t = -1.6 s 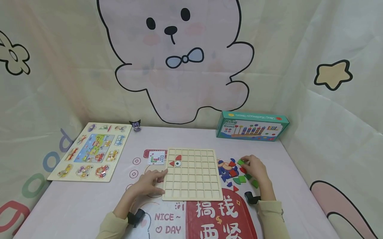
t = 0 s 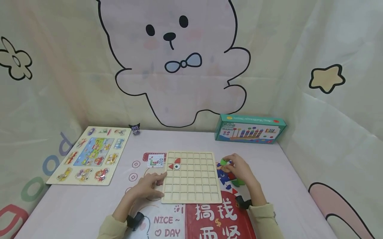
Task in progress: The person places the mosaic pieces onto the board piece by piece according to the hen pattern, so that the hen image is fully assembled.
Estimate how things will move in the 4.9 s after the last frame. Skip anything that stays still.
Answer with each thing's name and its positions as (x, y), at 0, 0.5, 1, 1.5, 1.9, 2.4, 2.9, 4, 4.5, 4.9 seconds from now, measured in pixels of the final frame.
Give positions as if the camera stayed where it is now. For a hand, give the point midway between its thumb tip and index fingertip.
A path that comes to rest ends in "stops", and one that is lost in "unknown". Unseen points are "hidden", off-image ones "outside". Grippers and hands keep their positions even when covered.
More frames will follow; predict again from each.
light green square tile: (223, 163) (214, 167) (208, 170) (202, 173) (194, 173) (183, 173) (178, 173) stops
right hand: (227, 164) (218, 167) (211, 170) (204, 173) (196, 173) (185, 173) (179, 174) (182, 175) (192, 176) (202, 177)

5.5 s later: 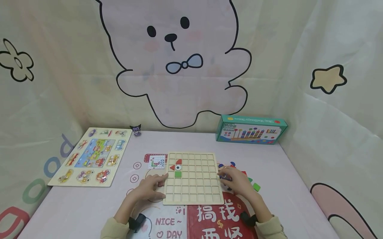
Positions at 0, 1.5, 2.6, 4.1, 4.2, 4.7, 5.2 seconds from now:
light green square tile: hidden (243, 182) (238, 180) (200, 176) (198, 176) (187, 178) (180, 179)
right hand: (222, 180) (246, 185) (241, 182) (202, 178) (200, 178) (188, 180) (182, 180)

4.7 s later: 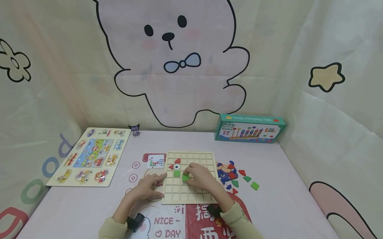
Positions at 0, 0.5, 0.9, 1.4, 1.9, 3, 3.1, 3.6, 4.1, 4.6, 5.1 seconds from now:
light green square tile: (186, 177) (179, 179) (176, 179) stops
right hand: (187, 179) (181, 180) (179, 181) (179, 181) (178, 182) (192, 183) (194, 183) (209, 182) (225, 182) (237, 184) (239, 185)

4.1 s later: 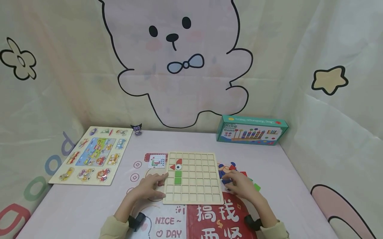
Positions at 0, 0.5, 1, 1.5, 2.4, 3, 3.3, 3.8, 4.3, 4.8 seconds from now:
green quarter-circle tile: (237, 184) (237, 184) (237, 185) (238, 185) (224, 181) (209, 181) (203, 182) (191, 185) (182, 189) (178, 189)
right hand: (226, 183) (238, 186) (240, 186) (241, 189) (227, 183) (212, 183) (205, 184) (192, 187) (184, 190) (180, 190)

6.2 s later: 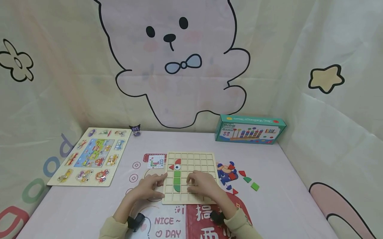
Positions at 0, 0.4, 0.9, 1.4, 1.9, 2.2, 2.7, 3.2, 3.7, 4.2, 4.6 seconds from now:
light green square tile: (255, 187) (255, 187) (255, 187) (255, 187) (255, 187) (255, 187) (256, 187) (254, 187) (251, 186) (242, 186) (230, 184)
right hand: (190, 187) (200, 186) (215, 185) (233, 184) (248, 188) (254, 190) (259, 190) (259, 190) (255, 190) (245, 188) (233, 187)

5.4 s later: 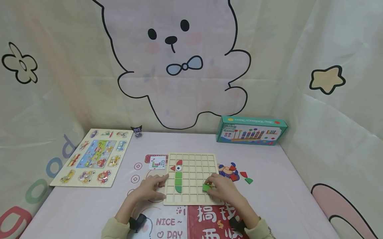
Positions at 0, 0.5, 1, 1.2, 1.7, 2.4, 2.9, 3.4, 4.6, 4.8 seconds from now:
light green square tile: (206, 188) (194, 189) (187, 190) stops
right hand: (210, 189) (197, 191) (190, 191) (188, 191) (192, 190) (207, 186) (220, 184) (235, 185) (254, 184) (254, 183)

